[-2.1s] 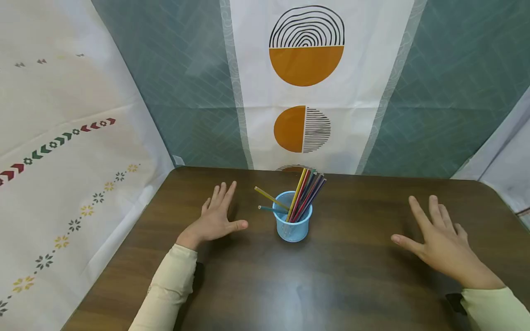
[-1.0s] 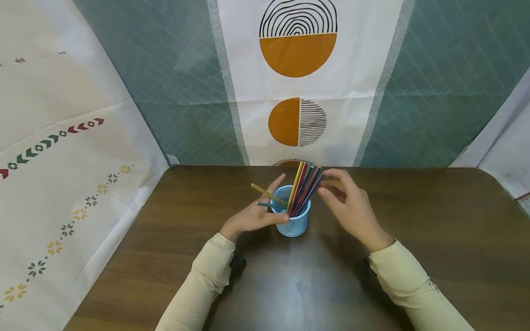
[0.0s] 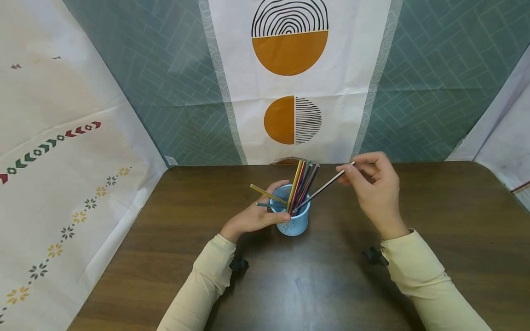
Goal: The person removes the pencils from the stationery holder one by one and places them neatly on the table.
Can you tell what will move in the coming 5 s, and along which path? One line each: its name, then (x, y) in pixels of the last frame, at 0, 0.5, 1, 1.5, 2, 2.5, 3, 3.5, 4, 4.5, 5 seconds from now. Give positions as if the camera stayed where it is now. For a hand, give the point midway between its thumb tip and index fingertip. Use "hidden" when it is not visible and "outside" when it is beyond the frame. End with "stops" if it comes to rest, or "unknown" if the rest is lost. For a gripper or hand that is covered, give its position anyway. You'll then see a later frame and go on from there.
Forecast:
dark blue pencil with white stripe: (321, 188) (342, 179) (351, 182) (349, 193) (347, 215) (343, 230) (342, 239) (340, 243) stops
right hand: (348, 165) (372, 156) (380, 153) (367, 160) (351, 178) (344, 191) (340, 203) (337, 206) (337, 208) (338, 209) (337, 204)

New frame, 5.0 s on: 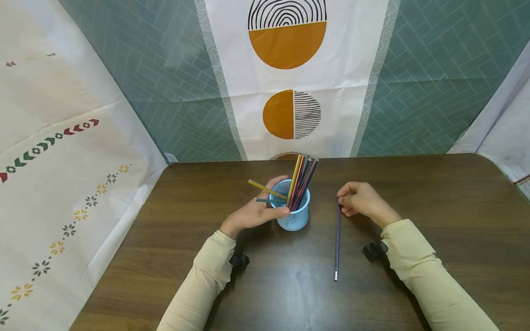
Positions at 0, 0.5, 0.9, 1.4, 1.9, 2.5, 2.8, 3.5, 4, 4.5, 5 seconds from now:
dark blue pencil with eraser: (306, 185) (306, 185) (306, 189) (307, 196) (314, 190) (320, 185) (322, 184) (333, 178) (341, 173) (349, 171) (355, 178)
right hand: (337, 199) (321, 170) (318, 170) (320, 177) (331, 168) (344, 161) (347, 159) (360, 151) (371, 147) (380, 144) (378, 145)

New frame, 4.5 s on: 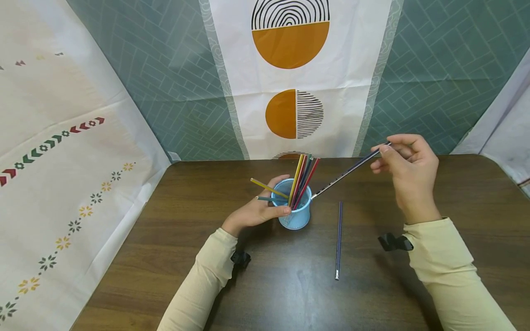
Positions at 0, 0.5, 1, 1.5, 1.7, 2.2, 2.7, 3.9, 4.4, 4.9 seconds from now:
dark blue pencil with eraser: (351, 170) (357, 177) (356, 187) (354, 200) (353, 202) (353, 209) (352, 218) (351, 224) (351, 227) (350, 230)
right hand: (382, 143) (380, 144) (370, 153) (358, 164) (357, 167) (355, 172) (352, 180) (350, 185) (348, 187) (347, 193)

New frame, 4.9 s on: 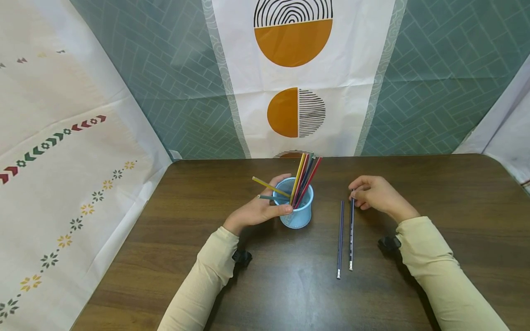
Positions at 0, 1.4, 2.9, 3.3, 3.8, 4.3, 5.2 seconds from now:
dark blue pencil with eraser: (352, 230) (352, 236) (344, 237) stops
right hand: (349, 192) (349, 199) (315, 164) (316, 164) (320, 164) stops

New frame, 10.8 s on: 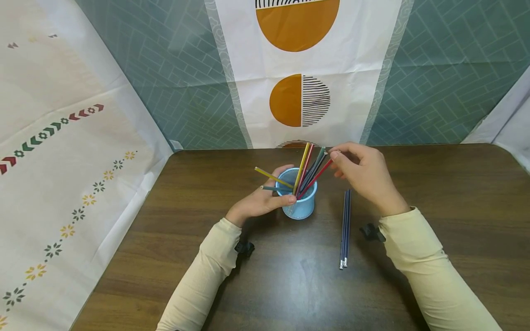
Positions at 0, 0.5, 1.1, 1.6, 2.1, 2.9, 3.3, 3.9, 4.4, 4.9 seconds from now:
red pencil with eraser: (316, 177) (321, 172) (327, 168) (332, 167) (340, 162) (365, 154) (382, 161) (381, 184) (366, 218) (365, 226)
right hand: (329, 154) (336, 149) (345, 145) (353, 141) (365, 137) (393, 127) (392, 129) (381, 147) (358, 180) (354, 189)

